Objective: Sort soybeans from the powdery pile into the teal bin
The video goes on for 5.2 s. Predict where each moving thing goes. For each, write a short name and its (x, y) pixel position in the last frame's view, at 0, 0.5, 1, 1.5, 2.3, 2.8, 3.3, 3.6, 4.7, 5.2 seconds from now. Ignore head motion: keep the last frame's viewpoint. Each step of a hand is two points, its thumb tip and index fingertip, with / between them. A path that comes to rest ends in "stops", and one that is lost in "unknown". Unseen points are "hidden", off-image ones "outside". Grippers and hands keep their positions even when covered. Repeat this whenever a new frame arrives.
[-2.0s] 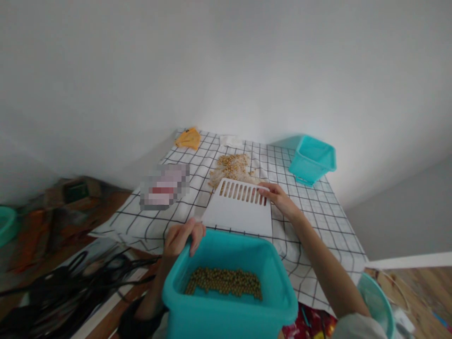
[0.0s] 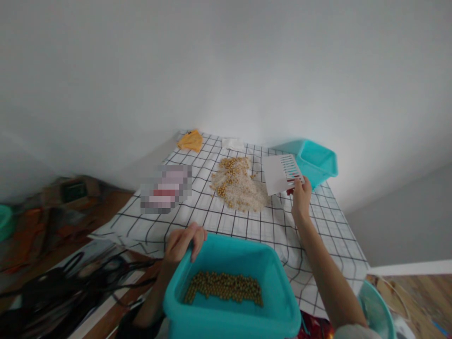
white slotted plastic scraper: (281, 173) (280, 175) (276, 175) (271, 176) (276, 181) (271, 179) (270, 179) (267, 182) (256, 191) (256, 192)

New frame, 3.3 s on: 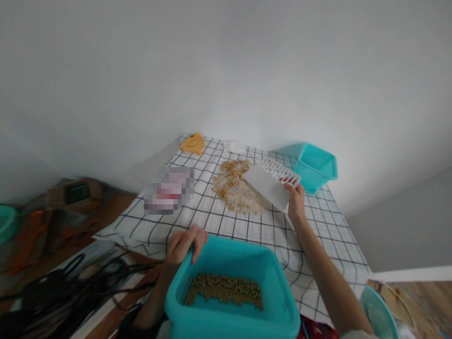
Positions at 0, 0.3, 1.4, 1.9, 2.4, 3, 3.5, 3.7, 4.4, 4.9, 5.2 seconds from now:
white slotted plastic scraper: (271, 183) (268, 186) (257, 195) (257, 195) (257, 194) (254, 197) (257, 197) (258, 199) (260, 196) (257, 199) (257, 199)
right hand: (286, 186)/(284, 181) (285, 186)/(283, 183) (273, 193)/(270, 192) (273, 193)/(270, 191) (272, 193)/(270, 192) (270, 195)/(266, 194) (274, 194)/(271, 194) (274, 195)/(271, 195) stops

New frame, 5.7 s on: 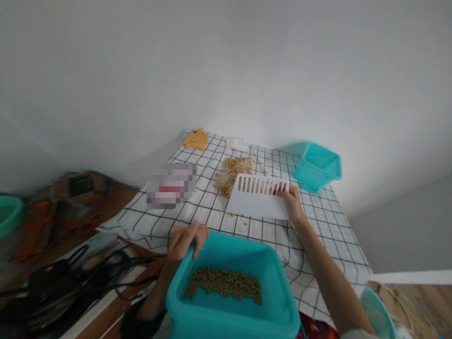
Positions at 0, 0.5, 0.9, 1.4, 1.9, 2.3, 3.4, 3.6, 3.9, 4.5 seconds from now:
white slotted plastic scraper: (259, 196) (260, 196) (259, 198) (259, 199) (259, 201) (259, 205) (252, 213) (252, 214) (251, 217) (260, 202)
right hand: (278, 194)/(274, 196) (278, 194)/(275, 196) (278, 194)/(273, 196) (278, 196)/(273, 197) (278, 197)/(272, 198) (278, 199)/(273, 199) (264, 199)/(261, 198) (263, 200)/(262, 200) (263, 205)/(262, 205) (279, 194)/(279, 193)

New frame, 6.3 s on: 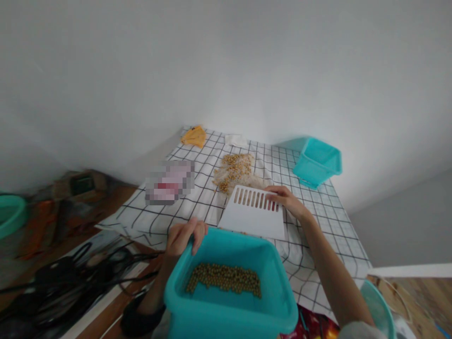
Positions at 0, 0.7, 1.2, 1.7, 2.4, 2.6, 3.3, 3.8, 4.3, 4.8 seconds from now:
white slotted plastic scraper: (254, 212) (256, 212) (263, 191) (253, 201) (266, 186) (266, 186) (271, 172) (271, 168) (247, 163) (239, 170)
right hand: (265, 197)/(263, 201) (269, 196)/(264, 196) (281, 182)/(275, 181) (267, 188)/(262, 189) (284, 177)/(280, 177) (284, 177)/(280, 176) (290, 167)/(285, 165) (285, 160)/(281, 160) (264, 156)/(260, 157) (259, 163)/(253, 163)

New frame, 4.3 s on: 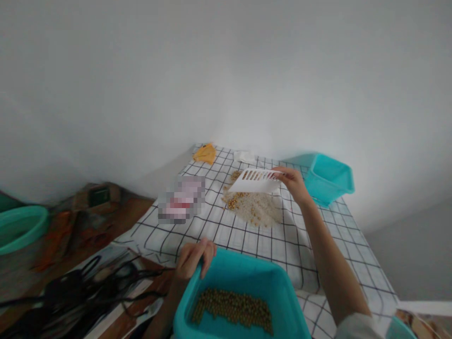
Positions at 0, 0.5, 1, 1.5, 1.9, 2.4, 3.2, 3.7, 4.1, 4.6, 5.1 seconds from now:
white slotted plastic scraper: (256, 181) (250, 189) (249, 196) (251, 200) (243, 199) (249, 208) (253, 208) (252, 189) (250, 198) stops
right hand: (273, 174)/(270, 174) (269, 181)/(263, 182) (265, 186)/(259, 187) (272, 188)/(266, 190) (264, 187)/(259, 189) (270, 191)/(265, 195) (273, 191)/(268, 194) (273, 178)/(269, 178) (265, 183)/(261, 183) (266, 184)/(261, 184) (268, 184)/(264, 185)

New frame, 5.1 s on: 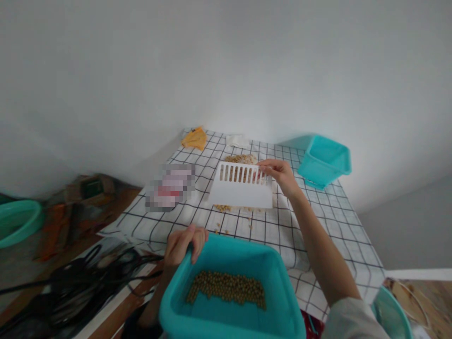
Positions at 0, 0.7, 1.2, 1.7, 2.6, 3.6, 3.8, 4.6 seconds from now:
white slotted plastic scraper: (242, 186) (237, 205) (237, 214) (242, 214) (241, 214) (246, 181) (244, 190) (244, 194)
right hand: (260, 168)/(256, 170) (254, 188)/(254, 190) (256, 202)/(257, 201) (258, 201)/(258, 200) (259, 200)/(257, 200) (266, 171)/(267, 174) (261, 175)/(261, 179) (260, 177)/(260, 182)

